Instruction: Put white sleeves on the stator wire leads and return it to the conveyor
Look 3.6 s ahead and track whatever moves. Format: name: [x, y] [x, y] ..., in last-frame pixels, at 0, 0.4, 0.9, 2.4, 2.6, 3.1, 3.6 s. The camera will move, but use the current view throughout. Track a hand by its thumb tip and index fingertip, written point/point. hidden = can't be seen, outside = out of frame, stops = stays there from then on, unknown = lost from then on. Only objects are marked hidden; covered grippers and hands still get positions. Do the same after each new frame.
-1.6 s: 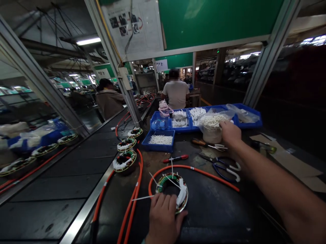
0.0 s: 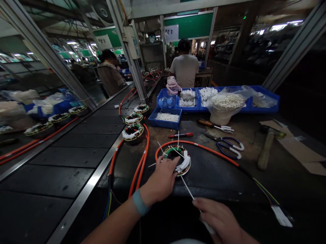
white cable tie: [189, 191] [182, 176] [182, 176] [176, 161] stops
left hand: [175, 174]/[182, 159] [174, 173]/[183, 168] [175, 173]/[183, 168] [180, 180]/[179, 173] [179, 175]/[180, 169] [180, 174]/[179, 170] [180, 174]/[184, 167]
right hand: [206, 223]/[196, 215] [184, 183]/[186, 177] [182, 179]/[184, 176] [181, 156]/[180, 157] [209, 125]/[207, 121] [231, 103]/[230, 101] [215, 226]/[209, 216]

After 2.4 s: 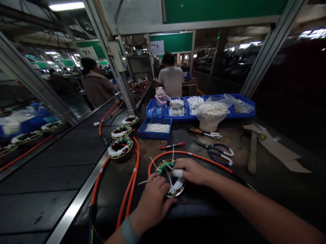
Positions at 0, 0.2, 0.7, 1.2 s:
left hand: [176, 200]/[174, 192] [175, 193]/[175, 187] [176, 193]/[175, 187] [176, 192]/[179, 183]
right hand: [175, 170]/[174, 171] [200, 134]/[198, 130] [218, 112]/[217, 110] outside/[211, 241]

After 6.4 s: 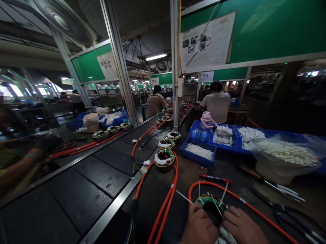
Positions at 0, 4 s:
left hand: [218, 229]/[213, 234] outside/[216, 238]

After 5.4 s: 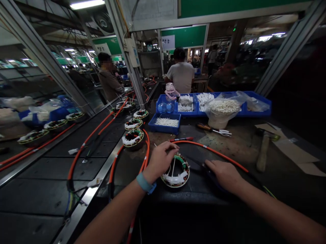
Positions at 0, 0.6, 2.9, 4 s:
scissors with blue and white handles: [210, 171] [193, 162] [222, 143] [219, 151]
bunch of white cable tie tails: [172, 161] [166, 158] [157, 118] hidden
left hand: [177, 150]/[179, 149] [171, 149]/[172, 149] [161, 122]/[162, 121] [212, 206]/[209, 198]
right hand: [211, 168]/[204, 164] [191, 157]/[188, 157] [224, 145]/[217, 141] [235, 114]/[231, 109]

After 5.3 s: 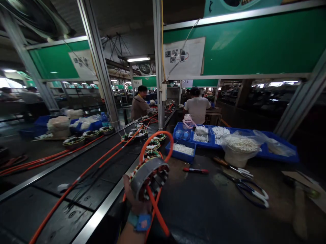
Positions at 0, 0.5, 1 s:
ring stator with orange cable: hidden [132, 181] [143, 180]

